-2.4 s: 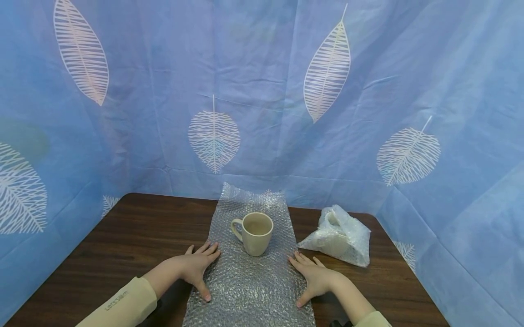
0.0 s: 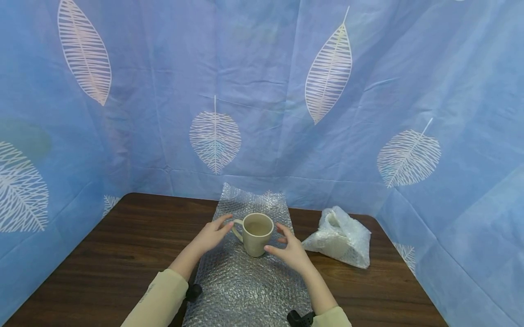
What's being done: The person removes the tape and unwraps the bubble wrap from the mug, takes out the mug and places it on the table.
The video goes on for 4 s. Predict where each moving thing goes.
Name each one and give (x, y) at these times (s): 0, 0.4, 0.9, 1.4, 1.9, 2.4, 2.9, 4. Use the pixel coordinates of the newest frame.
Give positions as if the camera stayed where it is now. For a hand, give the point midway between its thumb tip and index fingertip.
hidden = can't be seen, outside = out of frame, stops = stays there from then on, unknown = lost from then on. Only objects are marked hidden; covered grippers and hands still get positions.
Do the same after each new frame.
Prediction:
beige ceramic mug: (258, 235) (258, 235) (258, 235) (257, 234) (257, 234) (256, 235) (254, 236) (245, 233)
left hand: (240, 219) (242, 219) (244, 220) (245, 220) (245, 223) (243, 224) (240, 228) (231, 237)
right hand: (277, 235) (274, 234) (272, 235) (270, 235) (269, 234) (268, 234) (267, 235) (263, 231)

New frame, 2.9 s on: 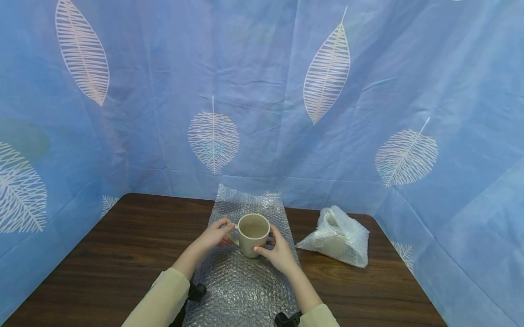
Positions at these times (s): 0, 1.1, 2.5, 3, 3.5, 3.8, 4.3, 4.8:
beige ceramic mug: (253, 235) (243, 233) (223, 221) (214, 219) (202, 219) (197, 218) (191, 218) (187, 219)
left hand: (239, 228) (230, 237) (213, 229) (203, 225) (193, 225) (188, 225) (182, 225) (179, 226)
right hand: (266, 235) (262, 230) (253, 239) (263, 260) (276, 283) (281, 297) (283, 301) (280, 301)

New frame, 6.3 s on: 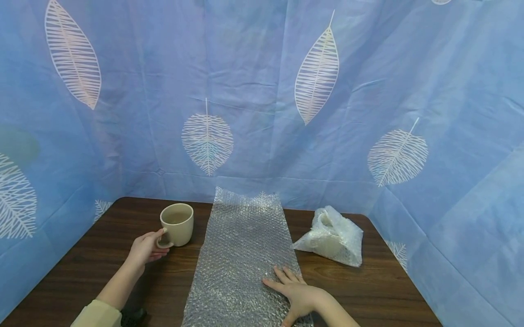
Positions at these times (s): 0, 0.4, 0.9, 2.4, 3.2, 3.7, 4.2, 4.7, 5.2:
left hand: (169, 232) (169, 232) (169, 233) (166, 235) (170, 218) (186, 214) (211, 219) (237, 223) (263, 232)
right hand: (275, 301) (276, 301) (275, 302) (276, 294) (286, 270) (296, 256) (309, 241) (330, 229) (344, 226)

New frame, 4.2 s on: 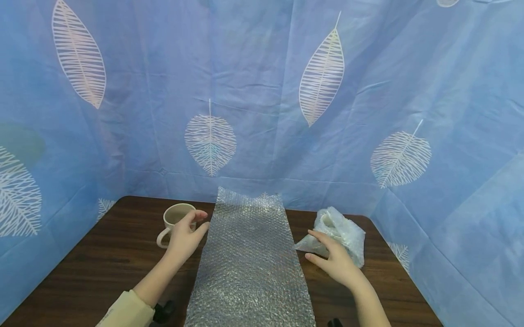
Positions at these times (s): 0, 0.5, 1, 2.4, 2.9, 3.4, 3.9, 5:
left hand: (214, 219) (240, 223) (266, 232) (301, 231) (309, 232) (312, 232) (316, 235) (320, 235)
right hand: (312, 242) (332, 230) (347, 227) (366, 225) (367, 228) (367, 228) (366, 229) (363, 232)

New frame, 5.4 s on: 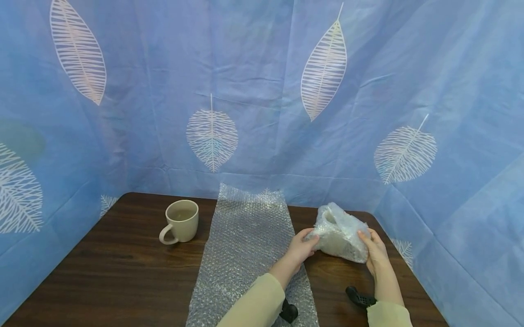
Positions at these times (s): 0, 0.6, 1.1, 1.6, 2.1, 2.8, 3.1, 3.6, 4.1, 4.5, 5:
bubble-wrapped mug: (338, 233) (337, 232) (334, 229) (328, 228) (318, 228) (301, 229) (292, 228) (279, 228) (269, 231) (265, 233) (264, 235)
left hand: (323, 232) (321, 230) (316, 227) (309, 224) (299, 223) (282, 225) (273, 225) (259, 225) (248, 228) (245, 230) (244, 231)
right hand: (364, 229) (363, 229) (361, 228) (355, 226) (345, 227) (326, 228) (318, 228) (305, 227) (296, 232) (293, 234) (289, 235)

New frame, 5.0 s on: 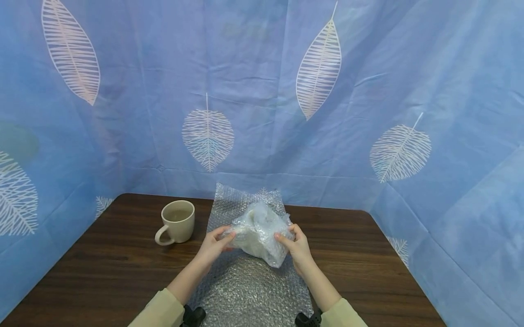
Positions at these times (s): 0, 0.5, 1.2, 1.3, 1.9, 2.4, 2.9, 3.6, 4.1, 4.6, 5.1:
right hand: (286, 234) (286, 236) (286, 235) (286, 235) (282, 230) (263, 226) (259, 231) (264, 239) (265, 241) stops

